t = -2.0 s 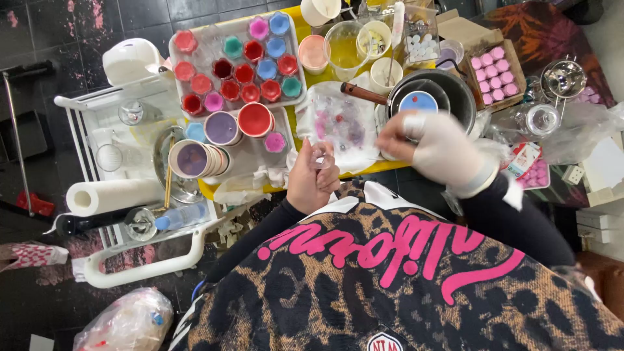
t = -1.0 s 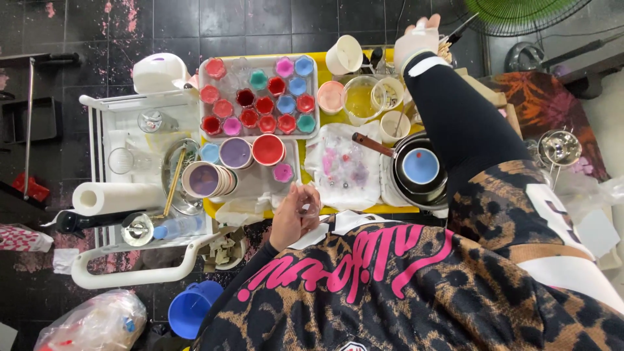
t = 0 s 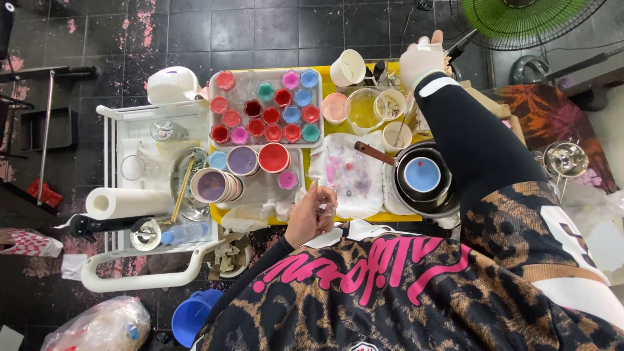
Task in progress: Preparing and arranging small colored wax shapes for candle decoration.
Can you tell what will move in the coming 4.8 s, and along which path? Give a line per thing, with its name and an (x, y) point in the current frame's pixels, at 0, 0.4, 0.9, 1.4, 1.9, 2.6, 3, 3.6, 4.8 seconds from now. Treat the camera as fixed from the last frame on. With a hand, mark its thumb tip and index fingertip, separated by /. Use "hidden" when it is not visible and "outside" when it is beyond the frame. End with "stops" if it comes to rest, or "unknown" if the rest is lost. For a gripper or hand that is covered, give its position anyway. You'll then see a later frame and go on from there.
small clear plastic candle cup: (325, 208) (327, 203) (344, 201) (350, 216) (346, 216) (352, 223) (349, 225) stops
left hand: (313, 183)/(332, 203) (317, 182)/(335, 205) (338, 177)/(353, 203) (345, 187)/(360, 218) (340, 186)/(357, 217) (343, 188)/(367, 221) (343, 189)/(362, 225) (342, 195)/(365, 218) (344, 196)/(369, 223)
right hand: (411, 78)/(414, 65) (400, 66)/(406, 60) (387, 181)/(388, 176) (387, 218)/(386, 202) (392, 220)/(398, 221) (369, 239)/(378, 226) (385, 225)/(380, 226) (366, 246)/(357, 240) (357, 237)/(362, 233)

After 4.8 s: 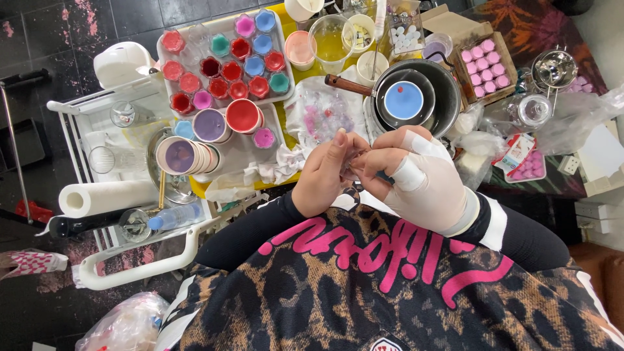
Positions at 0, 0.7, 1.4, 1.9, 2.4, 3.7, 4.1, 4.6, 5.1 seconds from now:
small clear plastic candle cup: (349, 168) (347, 163) (341, 155) (344, 153) (351, 146) (352, 136) (349, 133) (349, 131) hidden
left hand: (337, 133)/(368, 158) (332, 132)/(365, 155) (315, 146)/(342, 141) (315, 145)/(342, 137) (308, 136)/(332, 133) (304, 141)/(311, 145) (305, 143)/(311, 148) (303, 145)/(308, 149) (310, 141)/(321, 141)
right hand: (359, 172)/(364, 163) (358, 171)/(363, 166) (354, 169)/(353, 150) (344, 172)/(348, 145) (351, 168)/(348, 133) (358, 151)/(353, 131) (358, 129)/(356, 125) (360, 126)/(356, 123) (348, 148)/(346, 142)

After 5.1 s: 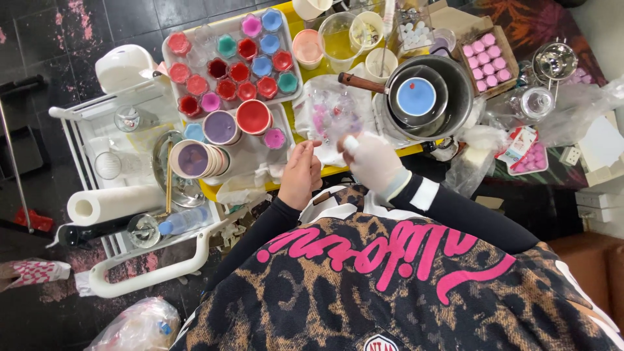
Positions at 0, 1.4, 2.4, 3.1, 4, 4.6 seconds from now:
small clear plastic candle cup: hidden (288, 174) (297, 172) (296, 173) (303, 166) (307, 165)
left hand: (309, 147)/(319, 146) (261, 153)/(299, 167) (277, 151)/(309, 165) (275, 152)/(308, 164) (293, 146)/(311, 166) (305, 149)/(314, 160)
right hand: (346, 153)/(345, 147) (319, 108)/(336, 99) (367, 49)/(360, 40) (367, 56)/(359, 39) (371, 43)/(370, 33) (369, 44)/(379, 37)

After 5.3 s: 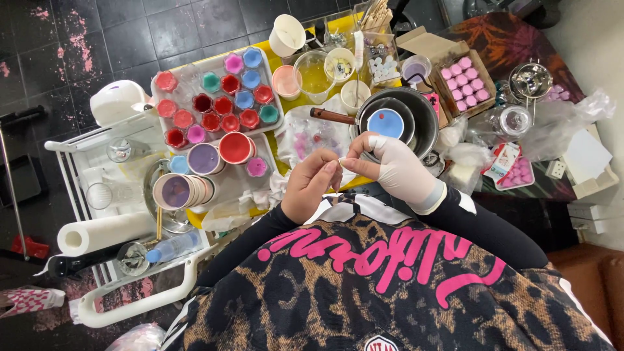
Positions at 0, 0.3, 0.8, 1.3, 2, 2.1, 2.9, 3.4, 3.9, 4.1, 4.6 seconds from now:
small clear plastic candle cup: hidden hidden hidden hidden hidden hidden (323, 183) (318, 174) (315, 169) (314, 169) (319, 175)
short white candle wick: (341, 160) (338, 161) (336, 161) (335, 168) (331, 164) (331, 165) (328, 162) (335, 158) (319, 170) (319, 171) hidden
left hand: (331, 166)/(338, 170) (331, 167)/(335, 171) (326, 166)/(330, 168) (327, 171)/(331, 175) (326, 172)/(332, 170) (328, 172)/(332, 170) (319, 161)/(329, 163) (311, 151)/(330, 157) (298, 146)/(320, 154) (298, 146)/(320, 154) (296, 142)/(330, 168)
right hand: (346, 164)/(353, 165) (342, 168)/(349, 168) (341, 166)/(346, 164) (339, 172)/(346, 172) (339, 172)/(339, 163) (338, 172)/(337, 163) (346, 172)/(345, 169) (356, 166)/(354, 165) (334, 193)/(330, 187) (335, 192)/(331, 186) (333, 180)/(336, 176)

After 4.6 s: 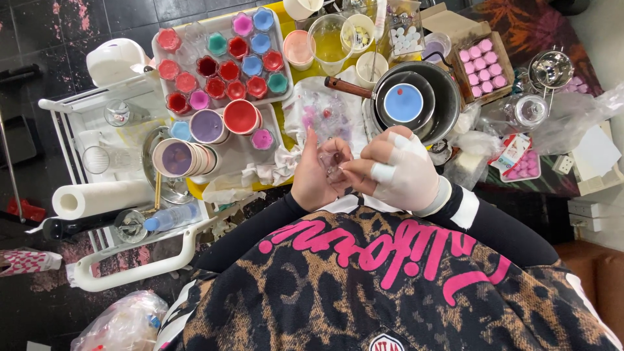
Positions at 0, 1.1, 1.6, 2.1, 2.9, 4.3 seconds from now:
left hand: (309, 128)/(343, 158) (312, 133)/(350, 158) (313, 133)/(352, 159) (303, 134)/(354, 147) (309, 137)/(355, 149) (301, 129)/(335, 143)
right hand: (348, 172)/(352, 168) (355, 179)/(339, 165) (349, 177)/(340, 170) (347, 170)/(348, 161) (343, 169)/(344, 159) (344, 175)/(338, 163)

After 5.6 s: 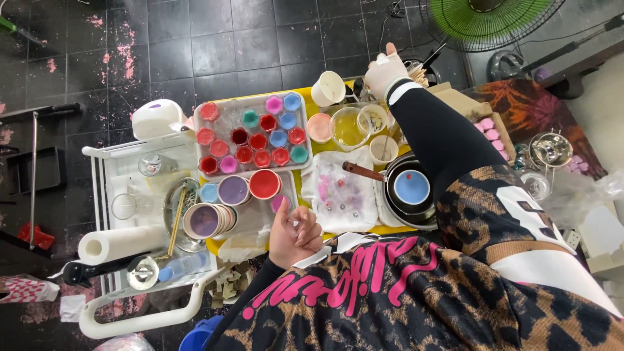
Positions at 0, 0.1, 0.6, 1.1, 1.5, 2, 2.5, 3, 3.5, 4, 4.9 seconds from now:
small clear plastic candle cup: (297, 224) (297, 224) (297, 226) (296, 224) (297, 223) (298, 220) (297, 219) (298, 218) (316, 228) (330, 265) (322, 254)
short white candle wick: (296, 223) (296, 223) (297, 225) (296, 224) (297, 223) (298, 221) (297, 219) (298, 218) (314, 225) hidden hidden
left hand: (285, 198)/(301, 219) (284, 197)/(303, 218) (288, 201)/(302, 221) (290, 200)/(304, 220) (290, 199)/(304, 221) (292, 197)/(304, 220) (291, 195)/(302, 218) (289, 192)/(305, 216) (308, 196)/(328, 224) (342, 245)/(354, 252) (319, 232)/(327, 244)
right hand: (377, 81)/(376, 82) (376, 83)/(375, 84) (378, 86)/(378, 86) (375, 83)/(382, 89) (376, 85)/(381, 86) (374, 87)/(371, 73) (372, 90)/(374, 86) (376, 81)/(377, 79) (355, 216)/(356, 205) (352, 267)/(353, 255) (330, 252)/(337, 244)

